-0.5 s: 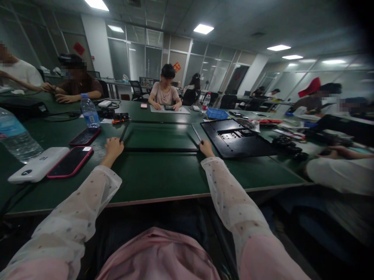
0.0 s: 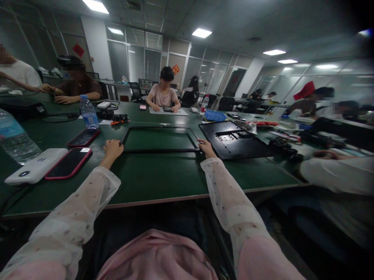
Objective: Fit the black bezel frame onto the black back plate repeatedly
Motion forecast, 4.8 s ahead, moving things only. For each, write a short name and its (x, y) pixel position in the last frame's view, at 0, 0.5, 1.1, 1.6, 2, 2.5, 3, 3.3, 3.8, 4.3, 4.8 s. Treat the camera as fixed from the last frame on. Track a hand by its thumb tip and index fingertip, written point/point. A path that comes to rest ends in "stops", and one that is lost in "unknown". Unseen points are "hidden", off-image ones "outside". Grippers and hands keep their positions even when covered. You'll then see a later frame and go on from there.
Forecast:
black bezel frame: (160, 138) (164, 137) (166, 132) (157, 109) (149, 94) (155, 98) (162, 112) (162, 123) (164, 131) stops
black back plate: (233, 140) (233, 140) (233, 140) (233, 140) (228, 135) (187, 130) (164, 138) stops
left hand: (123, 145)/(123, 144) (142, 151)/(139, 148) (138, 145)/(134, 144) (132, 135)/(128, 135) (127, 132)/(124, 133) (128, 134)/(124, 134) (134, 136)/(129, 135) (136, 142)/(133, 139) (138, 148)/(134, 145) (138, 150)/(136, 146) (139, 150)/(137, 147)
right hand: (198, 145)/(197, 142) (200, 143)/(199, 140) (210, 134)/(207, 135) (244, 150)/(263, 156) (224, 148)/(243, 149) (201, 140)/(206, 131) (203, 137)/(203, 135) (214, 129)/(209, 133) (200, 140)/(200, 135) (202, 142)/(202, 135) (203, 143)/(203, 136)

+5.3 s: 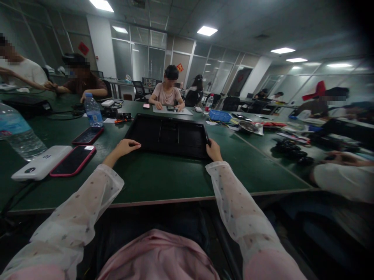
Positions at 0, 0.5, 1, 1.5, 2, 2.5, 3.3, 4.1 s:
left hand: (141, 145)/(140, 146) (133, 139)/(130, 137) (131, 141)/(127, 140) (126, 139)/(122, 138) stops

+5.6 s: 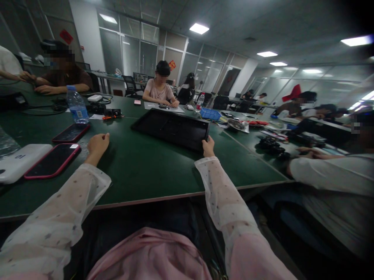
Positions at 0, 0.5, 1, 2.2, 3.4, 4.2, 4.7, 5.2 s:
black bezel frame: (173, 129) (217, 133) (225, 135) (169, 113) (159, 135) (161, 122) (152, 97) (155, 94)
black back plate: (173, 131) (217, 134) (224, 137) (227, 137) (227, 137) (227, 137) (221, 133) (177, 128)
left hand: (108, 135)/(106, 138) (109, 136)/(107, 138) (110, 136)/(109, 138) (110, 132)/(108, 127) (130, 147)/(126, 145) (128, 137)/(125, 137) (120, 129)/(118, 131) (120, 127)/(117, 129)
right hand: (202, 140)/(205, 134) (225, 151)/(237, 149) (235, 150)/(249, 150) (201, 129)/(207, 120) (193, 140)/(192, 140) (231, 145)/(244, 144) (220, 147)/(235, 144) (195, 140)/(197, 132)

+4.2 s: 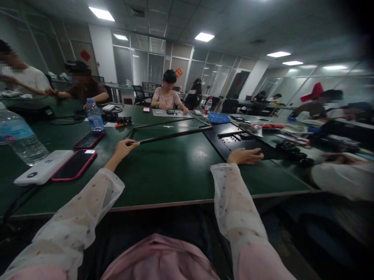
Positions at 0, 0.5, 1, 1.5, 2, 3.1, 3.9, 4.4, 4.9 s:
black bezel frame: (169, 128) (161, 106) (164, 103) (171, 127) (172, 133) (170, 138) (168, 139) (167, 139) (164, 140)
black back plate: (237, 142) (232, 139) (185, 134) (172, 138) (172, 138) (170, 139) (168, 140) (166, 140) (164, 140)
left hand: (139, 143)/(136, 143) (132, 136)/(130, 138) (132, 134)/(129, 136) (141, 144)/(137, 140) (144, 146)/(141, 145) (131, 143)/(129, 141) (127, 145)/(124, 144) (128, 145)/(123, 144) (121, 144)/(121, 143)
right hand: (243, 150)/(257, 149) (231, 153)/(247, 149) (204, 146)/(206, 137) (214, 132)/(212, 136) (206, 143)/(207, 138) (210, 146)/(209, 141) (206, 147)/(205, 141) (204, 146)/(204, 141) unknown

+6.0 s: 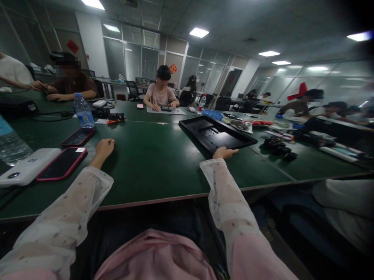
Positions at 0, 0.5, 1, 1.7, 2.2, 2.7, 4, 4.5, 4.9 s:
black bezel frame: (215, 133) (232, 137) (226, 125) (158, 117) (161, 130) (157, 138) (158, 117) (155, 103) (153, 103)
black back plate: (215, 135) (230, 139) (229, 139) (229, 139) (229, 139) (229, 139) (229, 139) (227, 138) (204, 133)
left hand: (113, 141)/(114, 142) (114, 141)/(114, 142) (114, 141)/(114, 142) (111, 132)/(107, 128) (118, 137)/(117, 135) (118, 143)/(116, 144) (129, 139)/(126, 139) (125, 135)/(122, 137) (125, 134)/(122, 137)
right hand: (221, 144)/(232, 142) (232, 149)/(249, 146) (226, 138)/(239, 128) (206, 133)/(216, 125) (200, 139)/(204, 133) (194, 146)/(193, 139) (230, 146)/(246, 144) (216, 145)/(226, 140) (208, 145)/(218, 140)

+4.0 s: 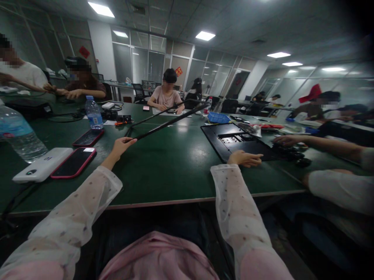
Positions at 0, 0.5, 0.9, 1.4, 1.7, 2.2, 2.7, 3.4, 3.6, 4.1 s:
black bezel frame: (165, 120) (163, 106) (161, 106) (171, 109) (172, 125) (168, 130) (168, 136) stops
black back plate: (237, 143) (235, 142) (211, 136) (169, 139) stops
left hand: (137, 140)/(133, 141) (133, 136)/(130, 139) (133, 136)/(130, 138) (136, 137)/(132, 137) (140, 142)/(136, 140) (140, 147)/(137, 144) (140, 151)/(137, 149) (127, 143)/(125, 141) stops
right hand: (238, 150)/(255, 148) (223, 148)/(234, 144) (215, 149)/(226, 144) (202, 149)/(200, 143) (217, 134)/(211, 137) (206, 141)/(206, 137) (203, 144)/(204, 140) stops

